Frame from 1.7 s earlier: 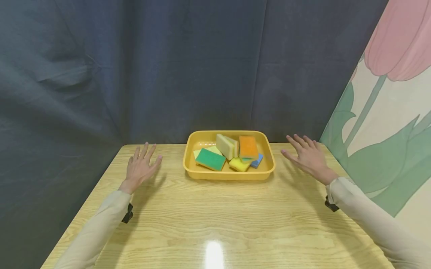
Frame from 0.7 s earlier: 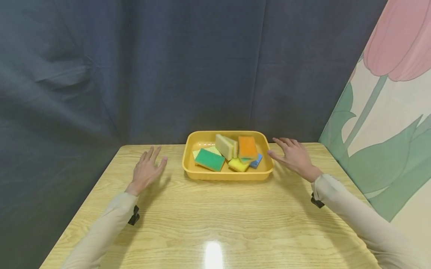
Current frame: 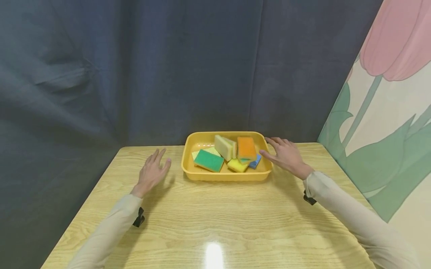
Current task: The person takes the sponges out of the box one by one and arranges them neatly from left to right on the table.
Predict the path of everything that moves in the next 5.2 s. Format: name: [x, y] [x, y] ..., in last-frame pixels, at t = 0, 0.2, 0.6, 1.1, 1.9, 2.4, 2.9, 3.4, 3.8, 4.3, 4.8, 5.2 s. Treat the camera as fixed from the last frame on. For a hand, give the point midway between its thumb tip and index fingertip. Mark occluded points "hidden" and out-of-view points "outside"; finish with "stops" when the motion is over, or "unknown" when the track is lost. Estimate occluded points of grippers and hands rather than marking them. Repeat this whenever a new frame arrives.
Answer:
left hand: [172, 154] [173, 154] [175, 155] [179, 156] [184, 157] [188, 158] [190, 161] stops
right hand: [269, 145] [266, 145] [261, 147] [255, 151] stops

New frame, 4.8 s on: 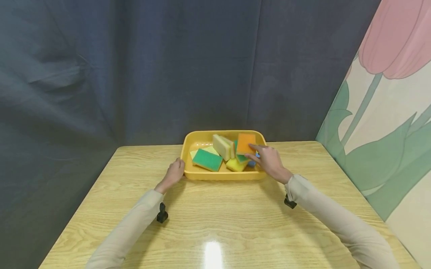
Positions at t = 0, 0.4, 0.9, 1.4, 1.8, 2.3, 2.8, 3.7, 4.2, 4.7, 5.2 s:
orange-topped sponge: [246, 144] [244, 145] [240, 147] [236, 150] [233, 154] [229, 158] [224, 165] [213, 179] [210, 188] [206, 195] [204, 196]
right hand: [252, 150] [250, 151] [247, 154] [243, 158] [240, 162] [236, 168] [231, 176] [223, 190] [219, 200] [215, 208] [212, 206]

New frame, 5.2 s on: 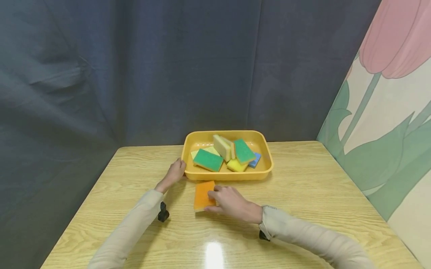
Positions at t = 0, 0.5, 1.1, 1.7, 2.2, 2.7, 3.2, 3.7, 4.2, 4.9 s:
right hand: [213, 206] [212, 206] [212, 206] [210, 204] [210, 200] [216, 193] [224, 180] [229, 175] [237, 167] [242, 164]

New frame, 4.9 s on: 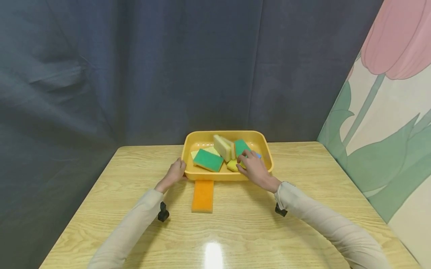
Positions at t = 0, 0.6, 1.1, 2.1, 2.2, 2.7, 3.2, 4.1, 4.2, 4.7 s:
right hand: [242, 164] [248, 158] [247, 160] [247, 159] [247, 158] [249, 158] [250, 157] stops

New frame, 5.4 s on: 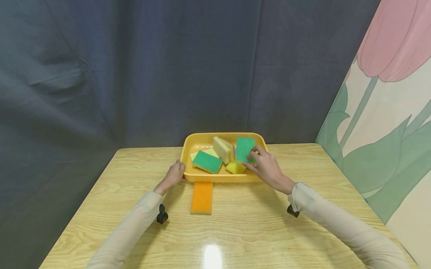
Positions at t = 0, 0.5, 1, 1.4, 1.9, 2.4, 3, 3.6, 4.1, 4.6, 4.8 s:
green-topped sponge: [245, 150] [244, 152] [242, 155] [240, 158] [236, 163] [231, 173] [226, 184] [223, 190] [222, 197] stops
right hand: [251, 163] [249, 166] [248, 169] [246, 173] [243, 180] [238, 189] [234, 200] [230, 206] [229, 213] stops

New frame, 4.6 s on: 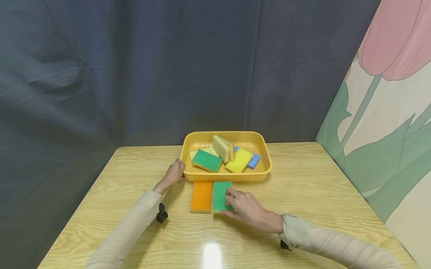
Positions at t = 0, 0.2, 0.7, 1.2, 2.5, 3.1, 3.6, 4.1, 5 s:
right hand: [229, 211] [230, 210] [230, 209] [228, 210] [226, 207] [228, 200] [232, 188] [237, 170] [243, 162]

